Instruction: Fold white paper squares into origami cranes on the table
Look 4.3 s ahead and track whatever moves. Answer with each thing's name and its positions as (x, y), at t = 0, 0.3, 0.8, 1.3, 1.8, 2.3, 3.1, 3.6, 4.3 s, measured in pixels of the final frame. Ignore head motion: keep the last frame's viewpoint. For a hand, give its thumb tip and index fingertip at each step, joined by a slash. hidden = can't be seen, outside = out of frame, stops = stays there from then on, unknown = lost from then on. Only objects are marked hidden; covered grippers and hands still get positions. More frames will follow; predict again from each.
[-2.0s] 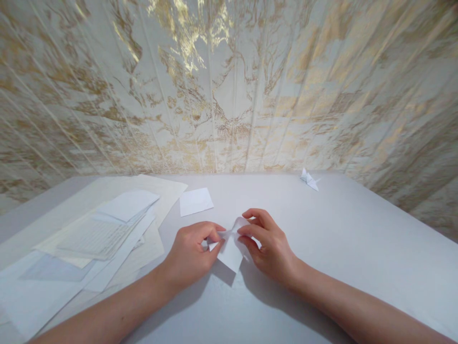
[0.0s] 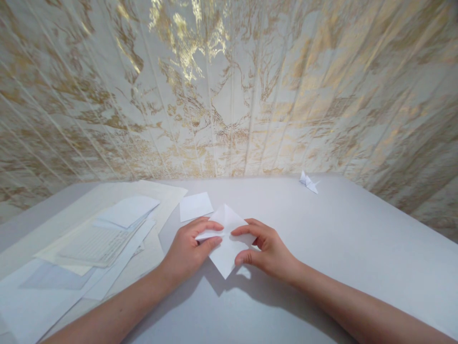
white origami paper: (226, 241) (227, 242) (228, 242) (229, 243) (226, 247) (228, 257) (222, 259) (230, 250) (229, 243)
left hand: (221, 237)/(222, 232) (223, 239)/(221, 230) (218, 241)/(224, 235) (217, 238)/(219, 244) (212, 232)/(213, 241) (219, 242)/(218, 250) (223, 245)/(227, 248) (226, 244)/(225, 248) (230, 257)/(226, 219)
right hand: (232, 258)/(232, 237) (235, 247)/(234, 233) (243, 240)/(236, 238) (245, 237)/(242, 243) (245, 240)/(238, 239) (233, 271)/(230, 233) (231, 277)/(229, 250) (233, 260)/(229, 251) (231, 252)/(238, 250)

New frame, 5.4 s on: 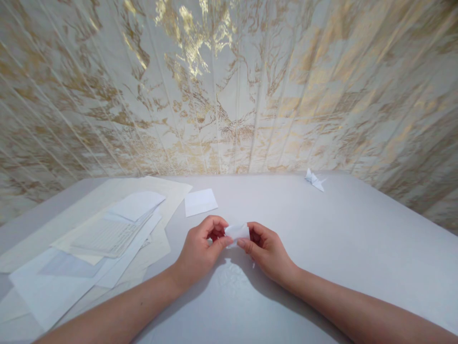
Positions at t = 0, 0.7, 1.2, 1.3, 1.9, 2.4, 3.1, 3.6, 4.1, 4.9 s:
left hand: (229, 238)/(226, 230) (229, 236)/(227, 230) (230, 235)/(224, 222) (231, 235)/(227, 225) (238, 240)/(235, 240) (237, 240)/(231, 236) (239, 243)/(232, 234) (241, 247)/(233, 242) (239, 250)/(231, 238) (237, 245)/(223, 217)
right hand: (237, 241)/(237, 237) (238, 239)/(237, 238) (236, 239)/(238, 241) (237, 237)/(239, 242) (238, 234)/(240, 242) (244, 228)/(244, 226) (235, 240)/(241, 241) (234, 243)/(241, 247) (242, 233)/(244, 252) (239, 238)/(244, 247)

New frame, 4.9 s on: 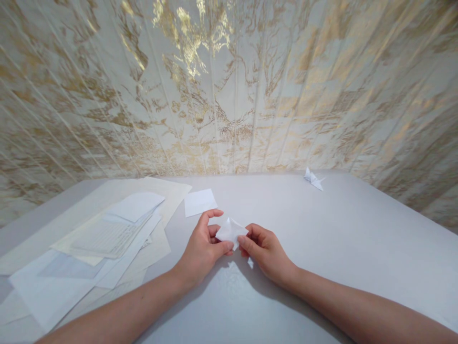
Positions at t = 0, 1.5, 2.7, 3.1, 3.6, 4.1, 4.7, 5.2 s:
white origami paper: (231, 232) (235, 244) (232, 251) (235, 239) (234, 240) (234, 254) (238, 233) (241, 242)
left hand: (236, 244)/(222, 217) (235, 242)/(227, 230) (233, 238)/(226, 249) (237, 247)/(228, 244) (229, 235)/(227, 242) (234, 241)/(226, 253) (236, 234)/(232, 242) (238, 244)/(230, 238)
right hand: (238, 238)/(244, 246) (233, 243)/(244, 253) (235, 242)/(240, 246) (233, 250)/(239, 246) (240, 241)/(238, 245) (236, 242)/(246, 259) (242, 228)/(241, 236) (238, 243)/(235, 231)

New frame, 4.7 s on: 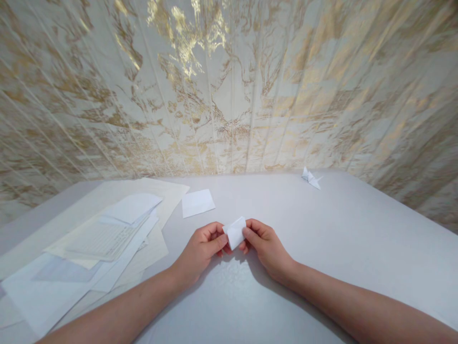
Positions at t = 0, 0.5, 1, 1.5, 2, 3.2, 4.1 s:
white origami paper: (235, 233) (238, 243) (232, 232) (233, 232) (231, 245) (229, 257) (229, 258)
left hand: (234, 234)/(229, 243) (235, 245)/(227, 238) (221, 235)/(219, 234) (224, 237)/(226, 236) (222, 252)/(229, 249) (219, 257)/(220, 267) (221, 256)/(220, 265)
right hand: (240, 228)/(239, 237) (236, 243)/(233, 231) (238, 245)/(239, 221) (241, 237)/(240, 238) (240, 250)/(235, 250) (239, 262)/(234, 264) (238, 258)/(239, 267)

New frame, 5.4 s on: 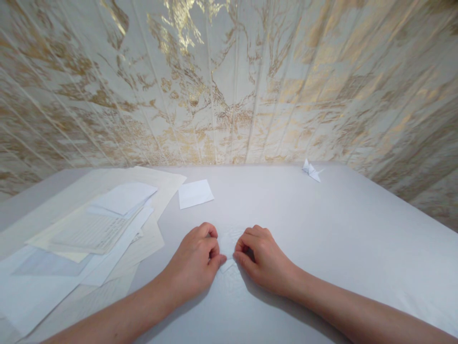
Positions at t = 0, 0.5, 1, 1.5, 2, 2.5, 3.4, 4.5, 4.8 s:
left hand: (221, 254)/(216, 266) (220, 253)/(216, 266) (220, 252)/(216, 266) (220, 252)/(216, 265) (221, 252)/(216, 265) (218, 268)/(217, 267) (218, 255)/(216, 258) (226, 252)/(217, 256) (220, 252)/(219, 246)
right hand: (238, 252)/(239, 259) (238, 252)/(238, 258) (244, 243)/(236, 248) (240, 250)/(240, 254) (237, 249)/(239, 251) (236, 256)/(236, 260) (237, 252)/(239, 257) (237, 251)/(239, 253) (246, 250)/(237, 249)

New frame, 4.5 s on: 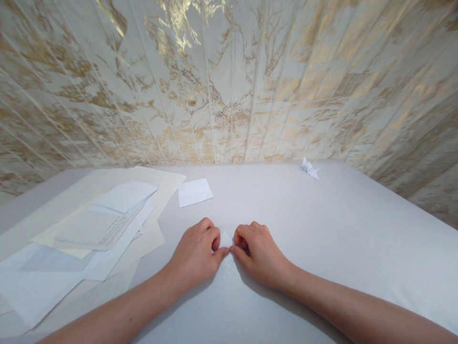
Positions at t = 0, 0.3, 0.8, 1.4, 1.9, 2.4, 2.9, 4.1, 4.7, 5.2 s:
white origami paper: (226, 246) (227, 244) (224, 244) (234, 220) (230, 221) (228, 249) (225, 254) stops
left hand: (225, 248)/(216, 252) (219, 248)/(217, 242) (220, 254)/(222, 245) (233, 229)/(221, 212) (227, 222)/(213, 209) (226, 245)/(227, 224) (223, 244)/(227, 232) (215, 256)/(220, 266) (214, 251)/(217, 265) (216, 254)/(217, 262)
right hand: (235, 247)/(237, 249) (244, 246)/(235, 245) (235, 250)/(236, 249) (241, 228)/(249, 219) (242, 227)/(245, 217) (243, 238)/(235, 238) (239, 255)/(230, 265) (233, 248)/(233, 254) (233, 247)/(234, 253) (231, 245)/(233, 250)

